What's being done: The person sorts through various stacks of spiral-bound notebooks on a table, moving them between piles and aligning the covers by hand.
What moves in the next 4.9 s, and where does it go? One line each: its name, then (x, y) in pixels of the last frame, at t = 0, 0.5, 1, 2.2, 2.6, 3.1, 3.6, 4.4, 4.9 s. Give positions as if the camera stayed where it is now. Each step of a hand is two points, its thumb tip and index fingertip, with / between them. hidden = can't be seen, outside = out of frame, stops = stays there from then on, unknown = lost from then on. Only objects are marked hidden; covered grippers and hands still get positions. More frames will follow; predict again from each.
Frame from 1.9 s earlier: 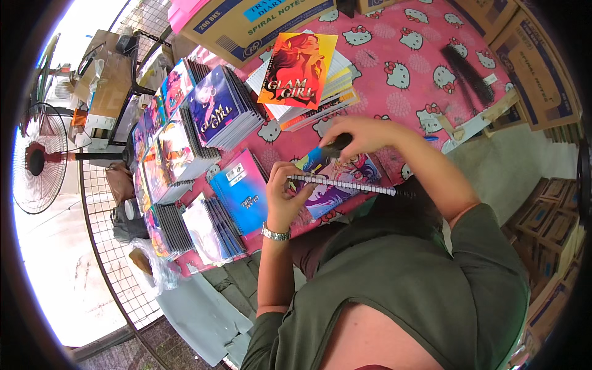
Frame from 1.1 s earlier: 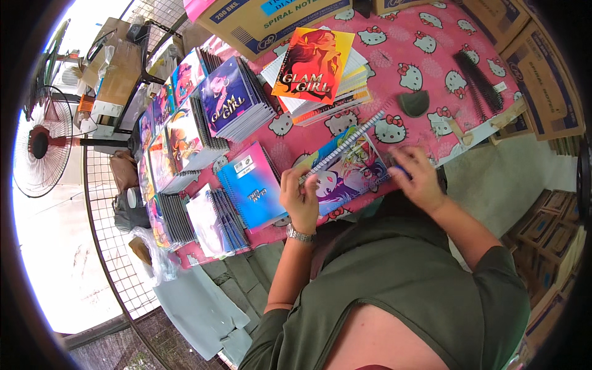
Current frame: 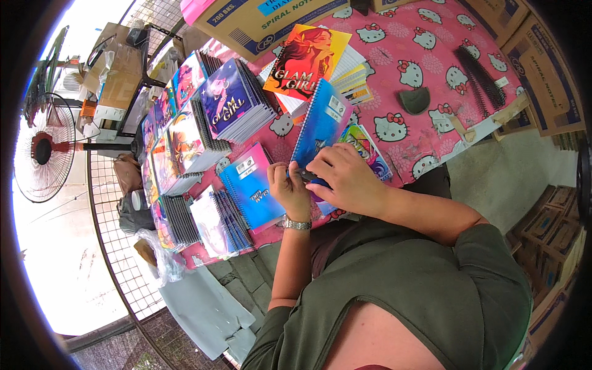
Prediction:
blue and pink Glam Girl notebook: (321, 127) (322, 129) (308, 156) (256, 188) stops
blue and pink Glam Girl notebook: (359, 161) (359, 161) (359, 161) (341, 169) (326, 159) (327, 157) (326, 154) stops
blue-handled cutting pliers: (313, 179) (309, 174) (355, 177) (438, 145) stops
left hand: (295, 162)/(288, 164) (291, 161)/(289, 159) (270, 184)/(266, 172) (341, 191)/(346, 174) (346, 165)/(343, 155) (350, 162)/(346, 152) (349, 161)/(346, 152) (349, 161)/(347, 152) (358, 159)/(357, 147)
right hand: (314, 189)/(315, 172) (310, 185)/(308, 167) (349, 194)/(347, 174) (444, 81)/(439, 78) (385, 156)/(375, 148) (390, 156)/(371, 148) (382, 161)/(370, 147) (383, 156)/(371, 143) (376, 160)/(373, 140)

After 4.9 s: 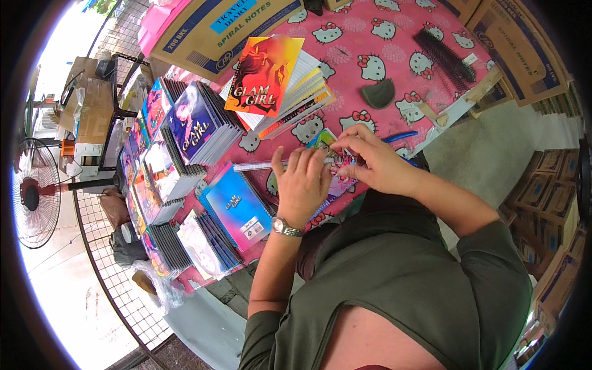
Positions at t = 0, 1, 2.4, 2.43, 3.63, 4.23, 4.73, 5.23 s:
blue and pink Glam Girl notebook: (285, 166) (294, 180) (295, 186) (294, 185) (322, 186) (321, 190) (310, 153) (309, 155)
dark green rubber pad: (377, 93) (357, 170) (316, 175) (318, 184) (290, 178) (310, 156) (369, 101) (369, 101)
blue-handled cutting pliers: (398, 142) (398, 142) (398, 142) (398, 142) (398, 142) (398, 142) (386, 150) (266, 220)
black spiral coil: (350, 162) (371, 185) (360, 196) (363, 190) (346, 184) (334, 192) (308, 145) (307, 149)
left hand: (326, 166)/(322, 154) (322, 188)/(311, 176) (309, 191)/(293, 176) (308, 192)/(292, 177) (291, 194)/(280, 185) (292, 190)/(282, 180) (275, 186)/(269, 181) (279, 188)/(274, 181)
right hand: (343, 164)/(336, 145) (359, 178)/(337, 167) (329, 188)/(310, 179) (327, 186)/(309, 174) (305, 192)/(288, 177) (320, 170)/(308, 154) (385, 157)/(382, 135) (299, 211)/(287, 191)

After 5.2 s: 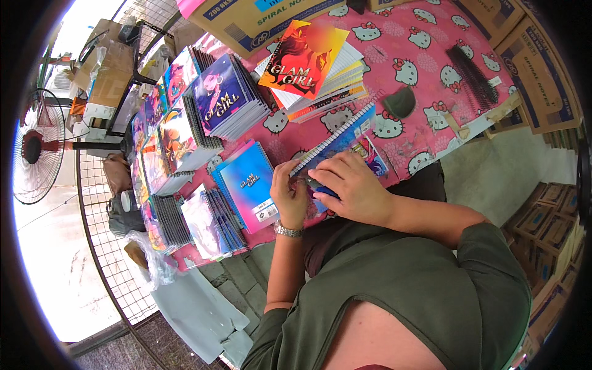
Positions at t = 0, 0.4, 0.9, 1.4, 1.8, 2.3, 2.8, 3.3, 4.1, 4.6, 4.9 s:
blue and pink Glam Girl notebook: (337, 143) (337, 144) (246, 182) stops
blue and pink Glam Girl notebook: (347, 166) (347, 166) (347, 166) (347, 166) (350, 156) (323, 129) (331, 136) (323, 141) (329, 144) (322, 147) (324, 155)
dark green rubber pad: (400, 103) (400, 103) (400, 103) (400, 103) (400, 103) (400, 103) (400, 103) (400, 103) (400, 103) (381, 119) (372, 162)
blue-handled cutting pliers: (319, 189) (330, 207) (430, 141) stops
black spiral coil: (334, 138) (334, 138) (271, 172) stops
black spiral coil: hidden hidden hidden hidden hidden (361, 137) (383, 150) (375, 148) (381, 157) (385, 154) (384, 174)
left hand: (301, 172)/(297, 164) (297, 177)/(295, 168) (250, 209)/(242, 205) (359, 194)/(355, 160) (356, 184)/(357, 163) (336, 131)/(330, 121) (346, 149)/(342, 138) (343, 154)/(345, 143) (348, 159)/(349, 147) (337, 161)/(331, 149) (344, 175)/(333, 161)
right hand: (322, 196)/(315, 173) (319, 199)/(315, 187) (440, 101)/(443, 95) (465, 75)/(467, 68) (478, 69)/(480, 58) (361, 150)/(360, 111) (382, 139)/(371, 131) (375, 152)/(356, 142) (366, 157)/(365, 139) (380, 131)/(374, 115) (375, 173)/(358, 157)

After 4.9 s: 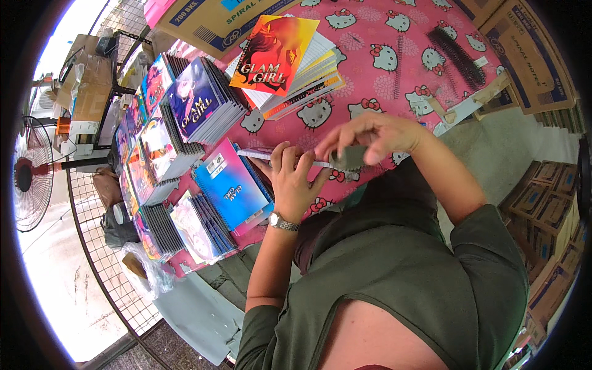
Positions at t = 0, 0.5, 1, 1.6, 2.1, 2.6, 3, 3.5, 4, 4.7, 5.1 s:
blue and pink Glam Girl notebook: (287, 160) (292, 159) (298, 165) (300, 167) (303, 167) (316, 167) (322, 174) (323, 151) (315, 148) (309, 142) (310, 143)
dark green rubber pad: (349, 157) (332, 144) (320, 154) (313, 155) (301, 160) (290, 149) (290, 154) (365, 75) (371, 74) stops
blue-handled cutting pliers: (405, 134) (405, 134) (405, 134) (405, 134) (405, 134) (405, 134) (405, 134) (405, 134) (375, 161) (265, 250) (244, 219)
black spiral coil: (364, 168) (359, 169) (349, 175) (346, 178) (341, 178) (333, 168) (325, 177) (322, 146) (313, 137) (305, 134) (304, 137)
left hand: (324, 170)/(312, 158) (305, 167)/(291, 153) (309, 175)/(295, 159) (309, 177)/(294, 161) (293, 173)/(280, 158) (284, 172)/(275, 161) (290, 174)/(280, 159) (282, 167)/(275, 164) (284, 175)/(279, 170) (279, 182)/(278, 174) (282, 181)/(278, 170)
right hand: (353, 168)/(335, 153) (337, 168)/(322, 152) (329, 168)/(308, 153) (323, 168)/(306, 153) (310, 172)/(291, 161) (300, 165)/(281, 159) (301, 169)/(286, 159) (361, 92)/(360, 70) (395, 155)/(390, 133) (310, 204)/(301, 181) (308, 200)/(297, 178)

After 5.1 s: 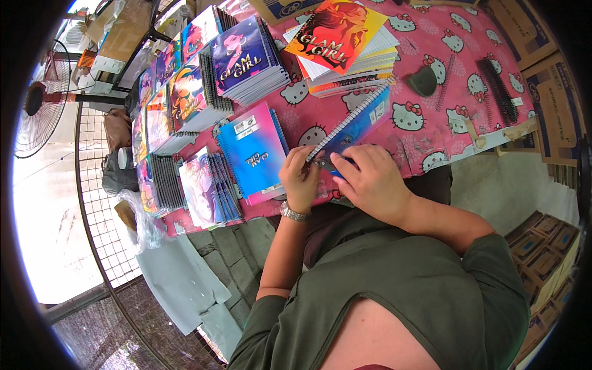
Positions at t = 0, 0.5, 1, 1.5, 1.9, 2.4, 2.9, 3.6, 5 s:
blue and pink Glam Girl notebook: (353, 127) (264, 159) (247, 146) stops
blue-handled cutting pliers: (334, 167) (353, 187) (330, 135) (295, 155) (285, 160) (287, 169) (291, 171) (300, 158) (294, 165)
black spiral coil: (348, 120) (272, 146) (272, 143) stops
left hand: (314, 158)/(314, 146) (236, 140)/(231, 122) (276, 141)/(253, 116) (289, 193)/(282, 202) (285, 188)/(280, 193) (282, 197)/(281, 199) (292, 197)/(290, 196) (296, 194)/(294, 194) (272, 209)/(278, 198)
right hand: (340, 182)/(336, 157) (351, 194)/(336, 195) (328, 160)/(317, 148) (307, 163)/(299, 157) (298, 159)/(293, 156) (302, 167)/(302, 165) (307, 170)/(306, 167) (309, 158)/(307, 154) (313, 181)/(302, 163)

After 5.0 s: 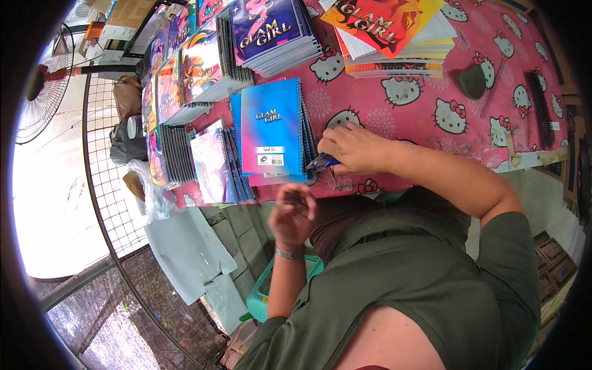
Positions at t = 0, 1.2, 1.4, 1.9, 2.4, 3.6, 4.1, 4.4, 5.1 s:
blue and pink Glam Girl notebook: (271, 127) (271, 127) (271, 127) (271, 127) (271, 127) (275, 128) (290, 153) (293, 162) (279, 128)
blue-handled cutting pliers: (322, 162) (324, 171) (327, 169) (329, 168) (332, 164) (321, 120) (270, 109) (248, 126) (328, 123)
black spiral coil: (301, 126) (301, 126) (301, 126) (301, 126) (301, 126) (308, 123) (277, 118) (284, 121) (308, 130)
stack of blue and pink spiral notebooks: (274, 135) (274, 135) (274, 135) (274, 135) (274, 135) (280, 136) (301, 152) (303, 160) (292, 129)
left hand: (290, 199)/(297, 188) (307, 158)/(287, 162) (310, 159)/(290, 161) (309, 159)/(289, 161) (314, 157)/(293, 157) (251, 122)/(253, 137) (304, 176)/(300, 181) (333, 197)/(345, 194) (314, 173)/(311, 189)
right hand: (337, 171)/(327, 150) (334, 188)/(327, 170) (338, 183)/(330, 164) (339, 177)/(329, 160) (341, 172)/(330, 154) (304, 119)/(312, 119) (283, 128)/(279, 113) (266, 131)/(259, 122) (316, 137)/(322, 120)

